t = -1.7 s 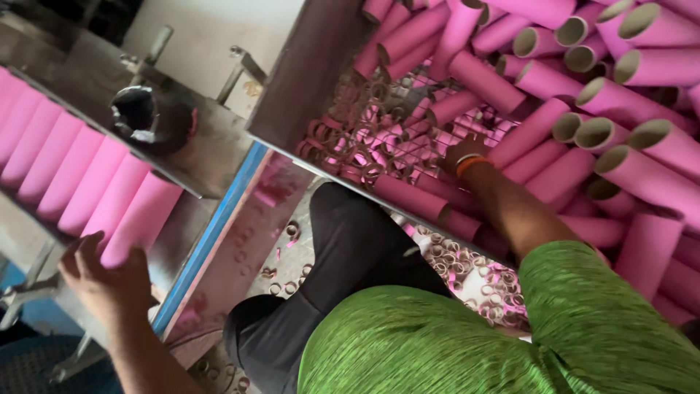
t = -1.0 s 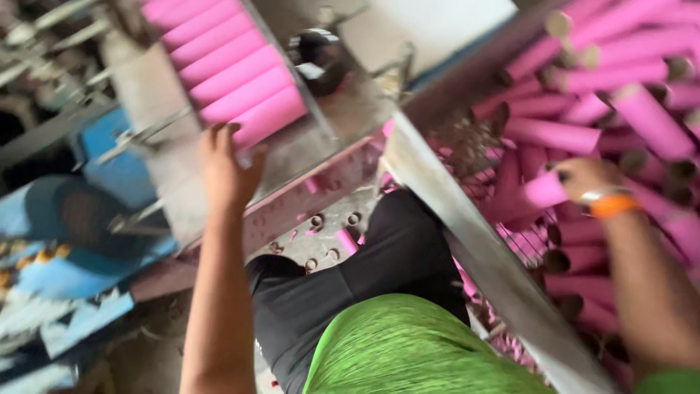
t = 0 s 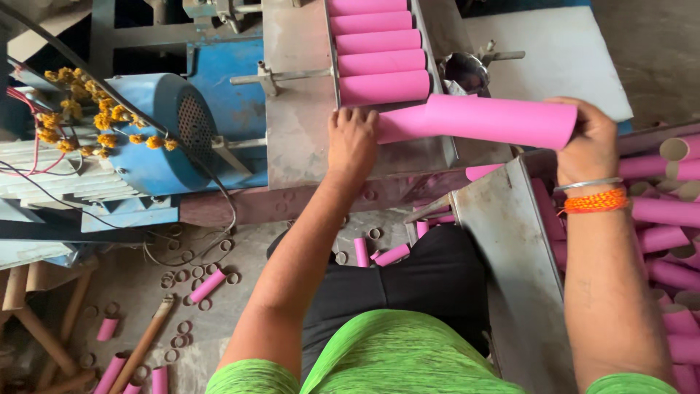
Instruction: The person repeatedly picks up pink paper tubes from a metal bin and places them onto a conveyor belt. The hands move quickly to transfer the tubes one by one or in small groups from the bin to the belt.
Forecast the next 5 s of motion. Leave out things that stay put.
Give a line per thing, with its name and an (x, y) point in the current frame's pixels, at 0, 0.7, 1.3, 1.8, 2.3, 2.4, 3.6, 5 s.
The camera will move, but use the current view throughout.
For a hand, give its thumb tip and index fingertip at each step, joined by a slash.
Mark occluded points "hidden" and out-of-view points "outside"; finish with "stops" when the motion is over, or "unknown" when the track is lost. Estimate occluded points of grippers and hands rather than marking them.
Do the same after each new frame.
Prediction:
pink paper tube: (402, 123) (405, 105) (390, 91) (390, 91) (390, 91) (390, 91) hidden hidden
pink paper tube: (501, 120) (508, 114) (410, 144) (392, 119) (392, 119) (392, 119) hidden hidden
pair of pink paper tubes: hidden hidden hidden (542, 237) (546, 237) (544, 234) (451, 128) (401, 105)
left hand: (370, 130)/(373, 117) (369, 132)/(376, 107) (391, 151)/(396, 118) (380, 146)/(382, 111) (385, 148)/(384, 119) (383, 150)/(382, 121) (387, 126)/(374, 90) (379, 135)/(370, 108)
right hand: (543, 118)/(546, 106) (561, 126)/(560, 116) (457, 140)/(446, 122) (581, 253)/(586, 247) (556, 246)/(578, 249) (556, 246)/(572, 248) (495, 111)/(495, 95) (565, 243)/(579, 227)

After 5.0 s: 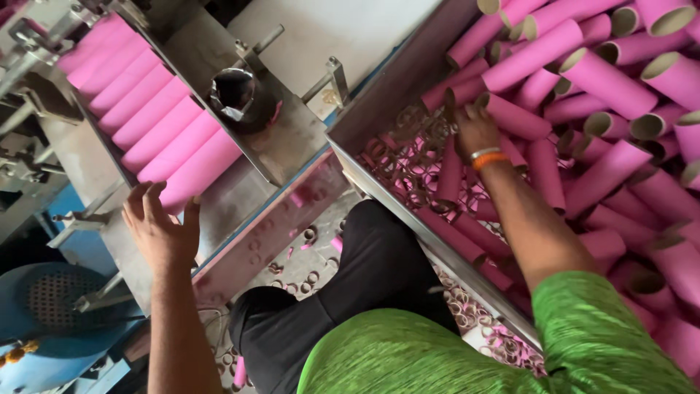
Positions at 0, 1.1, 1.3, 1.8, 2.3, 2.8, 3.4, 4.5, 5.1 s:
pair of pink paper tubes: hidden (443, 99) (338, 52) (228, 165) (190, 165) (190, 165) hidden hidden hidden
pair of pink paper tubes: hidden hidden hidden hidden (453, 164) (466, 176) (457, 91) (185, 172) (185, 172)
left hand: (197, 199)/(162, 189) (205, 198)/(166, 181) (196, 204)/(143, 180) (232, 205)/(202, 187) (188, 202)/(142, 182) (181, 191)/(154, 185) (233, 224)/(199, 212) (204, 211)/(161, 189) (195, 205)/(159, 194)
right hand: (461, 132)/(460, 110) (450, 84)/(443, 77) (362, 43)/(357, 19) (264, 119)/(263, 110) (499, 145)/(500, 136) (462, 149)/(464, 132) (502, 92)/(498, 84) (504, 135)/(509, 128) (489, 159)/(490, 152)

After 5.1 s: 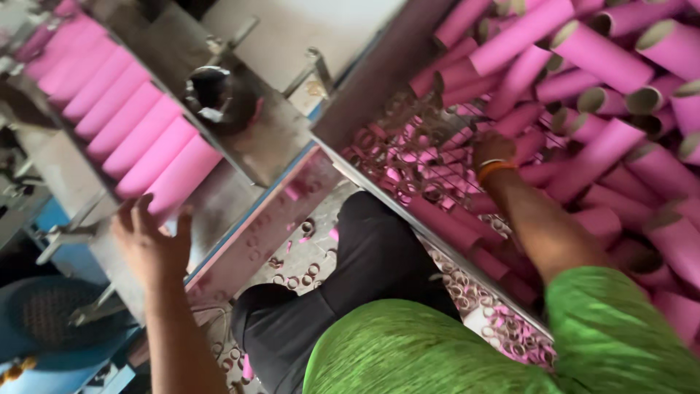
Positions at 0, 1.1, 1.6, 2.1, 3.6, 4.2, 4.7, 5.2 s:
pair of pink paper tubes: hidden (216, 178) (204, 177) (191, 185) hidden hidden hidden hidden
pink paper tube: hidden hidden hidden hidden (255, 119) (200, 176) (178, 167) (178, 167)
pink paper tube: hidden hidden hidden hidden (285, 150) (246, 151) (214, 187) (199, 189)
left hand: (187, 208)/(150, 199) (207, 229)/(168, 201) (212, 222)/(181, 201) (193, 208)/(156, 192) (196, 205)/(160, 181) (191, 193)/(161, 180) (226, 213)/(187, 188) (195, 216)/(167, 190)
right hand: (483, 143)/(484, 136) (248, 152)/(227, 140) (371, 106)/(365, 92) (467, 151)/(477, 127) (268, 88)/(277, 82) (227, 103)/(225, 89) (288, 96)/(288, 77) (476, 145)/(487, 128)

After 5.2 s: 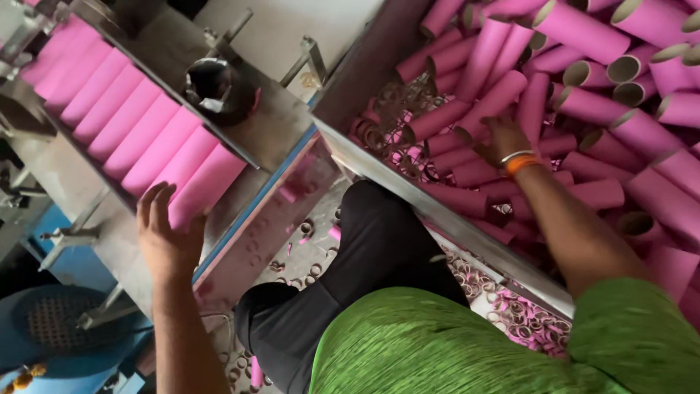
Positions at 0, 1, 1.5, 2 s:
pink paper tube: hidden (441, 54) (213, 156) (193, 154)
pink paper tube: hidden (459, 83) (250, 168) (273, 112)
left hand: (202, 213)/(174, 188) (198, 207)/(164, 194) (207, 215)/(180, 175) (193, 204)/(159, 188)
right hand: (473, 136)/(482, 119) (479, 65)/(478, 66) (270, 126)/(257, 124) (292, 91)/(270, 69)

